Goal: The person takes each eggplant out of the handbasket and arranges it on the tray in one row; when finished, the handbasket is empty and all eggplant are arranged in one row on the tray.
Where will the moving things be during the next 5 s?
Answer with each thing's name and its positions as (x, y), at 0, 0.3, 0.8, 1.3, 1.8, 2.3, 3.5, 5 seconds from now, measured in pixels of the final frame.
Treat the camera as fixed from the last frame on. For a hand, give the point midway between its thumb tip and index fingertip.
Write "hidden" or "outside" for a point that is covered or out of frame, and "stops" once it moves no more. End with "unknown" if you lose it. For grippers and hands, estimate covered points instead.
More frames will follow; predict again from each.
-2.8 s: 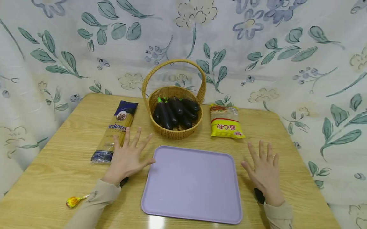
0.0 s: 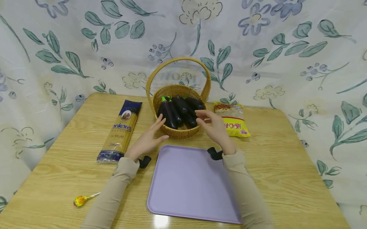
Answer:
right hand: (192, 116) (183, 115) (173, 114) (165, 112) (164, 108) (162, 110) (166, 107) (168, 110)

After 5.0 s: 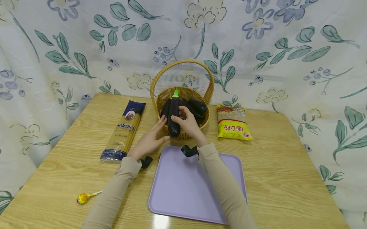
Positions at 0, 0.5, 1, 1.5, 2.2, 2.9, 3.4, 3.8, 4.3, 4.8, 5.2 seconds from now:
dark purple eggplant: (174, 116) (178, 120) (174, 130) (172, 144) (168, 166) (168, 170) (166, 171) (163, 170) stops
right hand: (171, 111) (174, 115) (171, 123) (169, 134) (169, 151) (166, 155) (166, 155) (167, 154) (170, 145) (179, 125) (183, 112)

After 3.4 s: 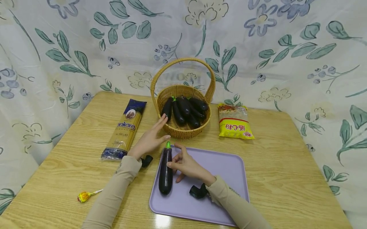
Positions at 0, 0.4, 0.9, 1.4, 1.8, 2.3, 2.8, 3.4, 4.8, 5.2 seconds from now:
right hand: (167, 154) (167, 154) (170, 144) (179, 124) (183, 111) (184, 98) (182, 95) (180, 97) (177, 103) (178, 103)

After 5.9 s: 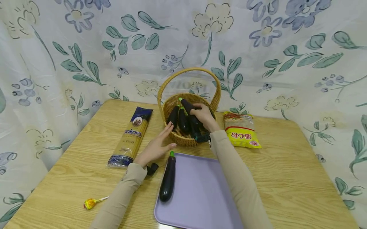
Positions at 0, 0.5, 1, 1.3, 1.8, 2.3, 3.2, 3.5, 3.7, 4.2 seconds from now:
dark purple eggplant: (192, 111) (193, 113) (197, 114) (199, 119) (199, 126) (202, 132) (198, 154) (193, 162) (189, 168) (183, 175)
right hand: (188, 108) (190, 111) (196, 111) (198, 115) (200, 122) (203, 128) (195, 147) (189, 156) (186, 163) (180, 168)

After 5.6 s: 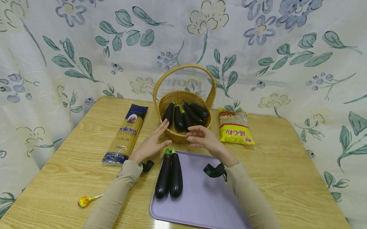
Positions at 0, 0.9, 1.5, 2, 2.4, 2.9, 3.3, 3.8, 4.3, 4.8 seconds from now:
dark purple eggplant: (178, 118) (178, 118) (178, 118) (178, 118) (178, 118) (178, 118) (176, 116) (175, 116) (180, 111) (187, 111)
right hand: (184, 134) (179, 110) (177, 106) (175, 107) (174, 108) (174, 109) (171, 110) (170, 109) (175, 104) (183, 103)

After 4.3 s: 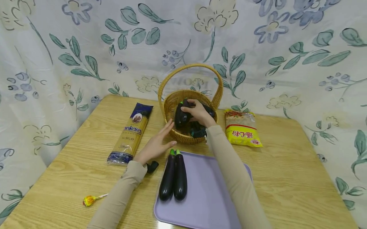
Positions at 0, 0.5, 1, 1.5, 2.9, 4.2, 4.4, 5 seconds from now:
dark purple eggplant: (186, 112) (192, 111) (195, 119) (199, 123) (201, 153) (196, 175) (196, 175) (194, 178)
right hand: (181, 104) (188, 103) (192, 108) (196, 116) (196, 146) (189, 169) stops

